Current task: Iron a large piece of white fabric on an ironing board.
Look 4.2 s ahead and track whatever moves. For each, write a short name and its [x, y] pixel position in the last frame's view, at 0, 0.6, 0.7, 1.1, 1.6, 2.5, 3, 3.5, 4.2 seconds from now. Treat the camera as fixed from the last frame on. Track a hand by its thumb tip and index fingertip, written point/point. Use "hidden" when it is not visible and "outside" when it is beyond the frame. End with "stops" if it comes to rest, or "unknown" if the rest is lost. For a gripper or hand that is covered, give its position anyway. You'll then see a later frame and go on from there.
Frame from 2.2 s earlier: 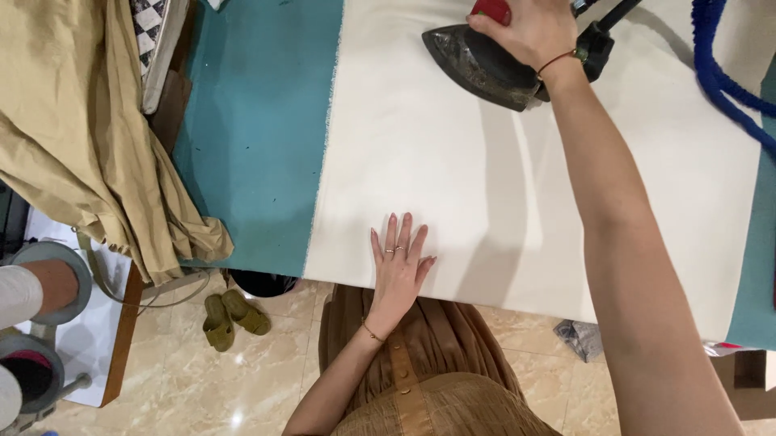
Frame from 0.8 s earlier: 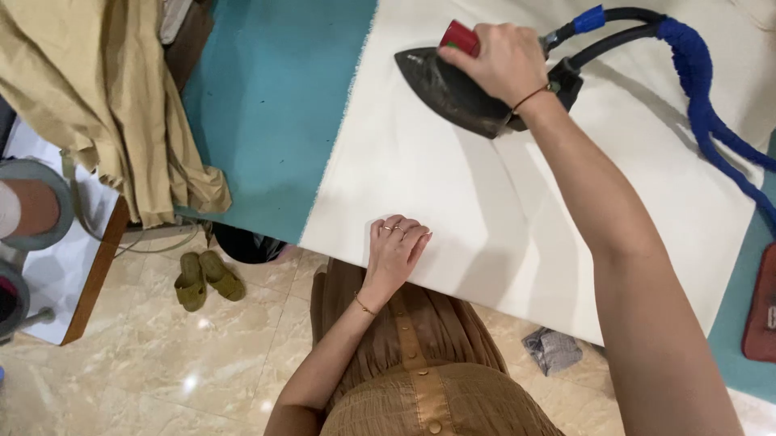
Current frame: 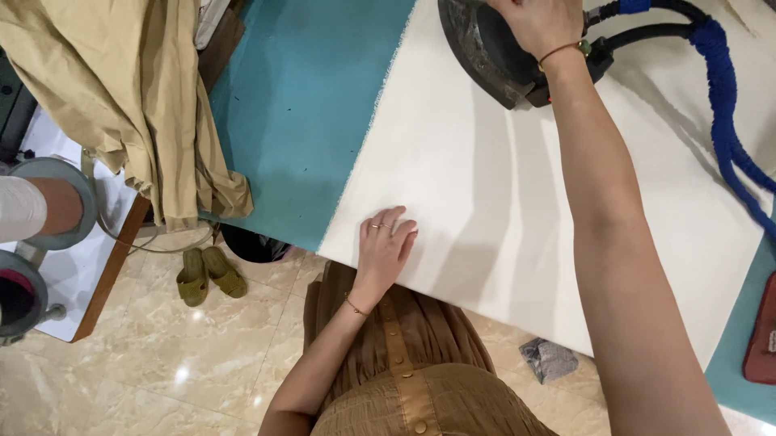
black steam iron with red handle: [512, 46] [480, 137] [469, 158] [432, 215] [429, 131] [402, 217] [441, 116] [482, 51] [444, 232]
left hand: [413, 236]/[412, 227] [311, 234]/[288, 227] [305, 234]/[284, 224] [314, 240]/[317, 240] [310, 244]/[319, 246] [311, 249]/[305, 249] [377, 241]/[376, 232] [375, 235]/[375, 226] [376, 230]/[376, 221]
right hand: outside/[513, 0] [444, 107]/[483, 112] [433, 136]/[472, 142] [393, 211]/[432, 202] [386, 106]/[429, 107] [358, 226]/[401, 209] [399, 87]/[441, 92] outside [405, 230]/[442, 221]

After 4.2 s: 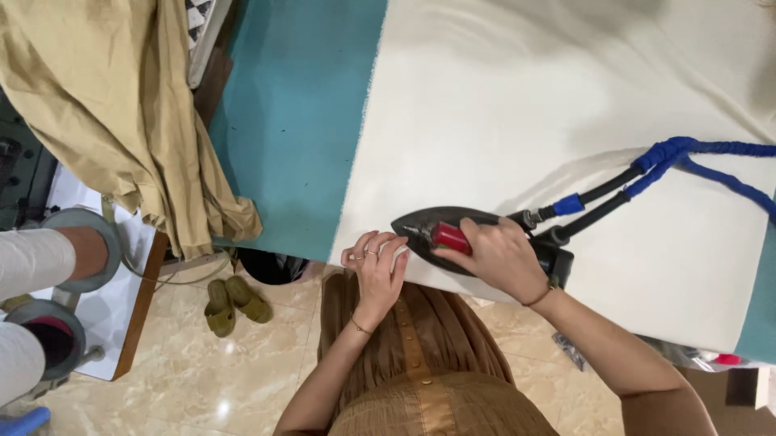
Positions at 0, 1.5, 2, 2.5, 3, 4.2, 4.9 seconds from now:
black steam iron with red handle: [473, 245] [531, 62] [504, 221] [528, 264] [585, 200] [625, 115] [721, 251]
left hand: [405, 252]/[404, 243] [444, 256]/[426, 225] [425, 275]/[412, 243] [430, 294]/[422, 261] [472, 294]/[469, 260] [545, 284]/[541, 258] [553, 306]/[556, 296]
right hand: [435, 248]/[469, 234] [485, 32]/[514, 33] [453, 212]/[484, 207] [480, 236]/[514, 238] [527, 165]/[562, 170] [558, 85]/[581, 80] [601, 248]/[628, 244]

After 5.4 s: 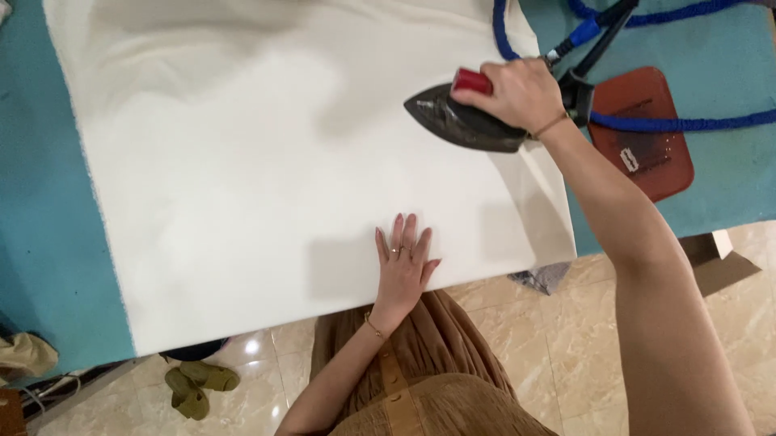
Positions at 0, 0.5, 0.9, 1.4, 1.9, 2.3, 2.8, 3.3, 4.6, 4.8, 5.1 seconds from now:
black steam iron with red handle: [487, 114] [491, 151] [494, 181] [603, 173] [662, 149] [639, 139] stops
large white fabric: [321, 163] [321, 163] [321, 163] [321, 163] [305, 152] [338, 163] [337, 158] [349, 191] [325, 136] [328, 121] [330, 114]
left hand: [438, 258]/[427, 226] [427, 250]/[416, 223] [287, 200]/[228, 191] [292, 237]/[283, 225] [160, 299]/[134, 296] [167, 282]/[148, 286] [161, 275]/[159, 279] [167, 336]/[166, 337] [154, 273]/[150, 267] [141, 186]/[130, 177] [107, 44]/[92, 25]

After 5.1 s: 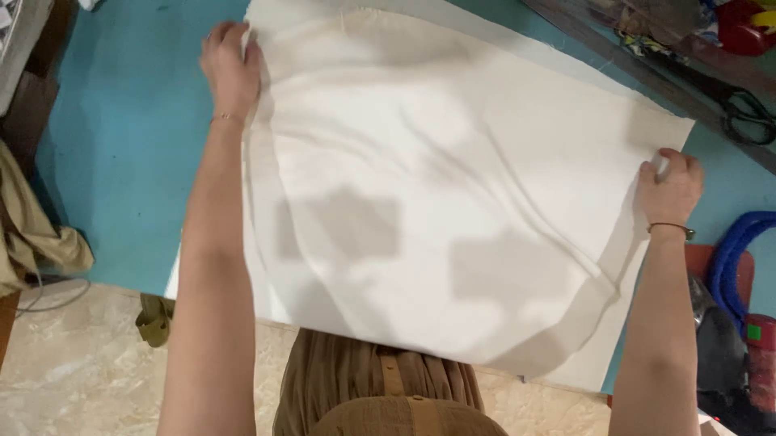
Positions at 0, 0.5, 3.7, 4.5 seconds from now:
left hand: [249, 46]/[246, 27] outside unknown
right hand: [648, 169]/[661, 159] [659, 161]/[694, 149] unknown

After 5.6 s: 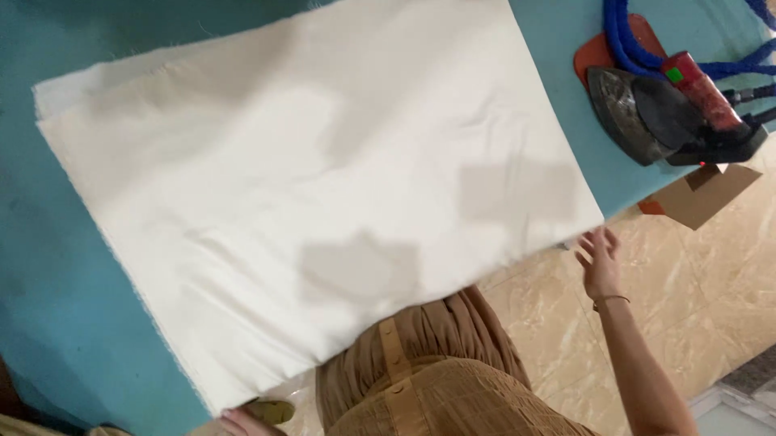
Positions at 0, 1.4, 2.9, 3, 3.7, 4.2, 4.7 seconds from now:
black steam iron with red handle: [664, 115] [664, 115] [644, 98] [618, 125] [486, 163] [469, 76] [475, 132]
large white fabric: [327, 194] [376, 179] [310, 174] stops
left hand: [224, 417]/[225, 401] [231, 403]/[230, 399] [476, 245]/[460, 210] [476, 243]/[458, 209] [468, 251]/[442, 217] [463, 252]/[441, 218] [435, 199]/[404, 170]
right hand: [603, 228]/[605, 230] [629, 227]/[621, 231] [636, 88]/[669, 70] [609, 115]/[636, 81] [451, 156]/[478, 138] [423, 35]/[459, 25] [437, 101]/[472, 96]

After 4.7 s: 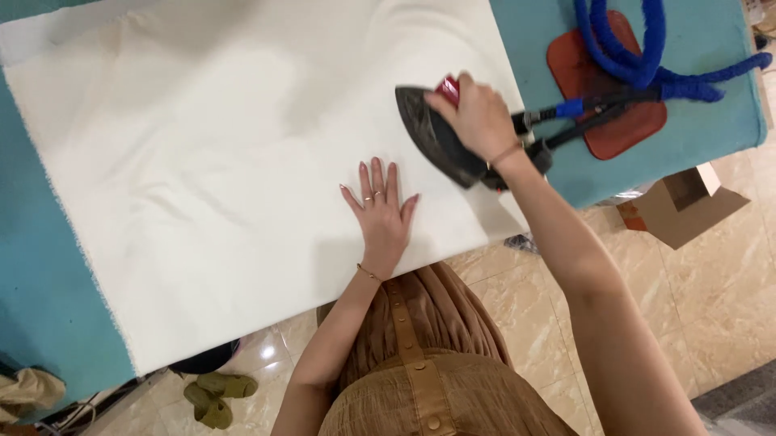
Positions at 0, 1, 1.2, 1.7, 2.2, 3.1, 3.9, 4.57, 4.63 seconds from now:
black steam iron with red handle: [463, 137] [492, 70] [490, 43] [494, 4] [491, 35] [492, 32] outside [486, 86] [484, 98]
left hand: [417, 194]/[390, 163] [422, 185]/[393, 156] [422, 184]/[393, 154] [423, 181]/[393, 150] [423, 180]/[394, 150] [424, 178]/[395, 148] [428, 177]/[399, 145] [427, 170]/[398, 142] [428, 170]/[399, 142]
right hand: [427, 97]/[461, 97] [457, 11]/[491, 18] outside outside outside outside outside [458, 35]/[490, 41] [453, 55]/[487, 60]

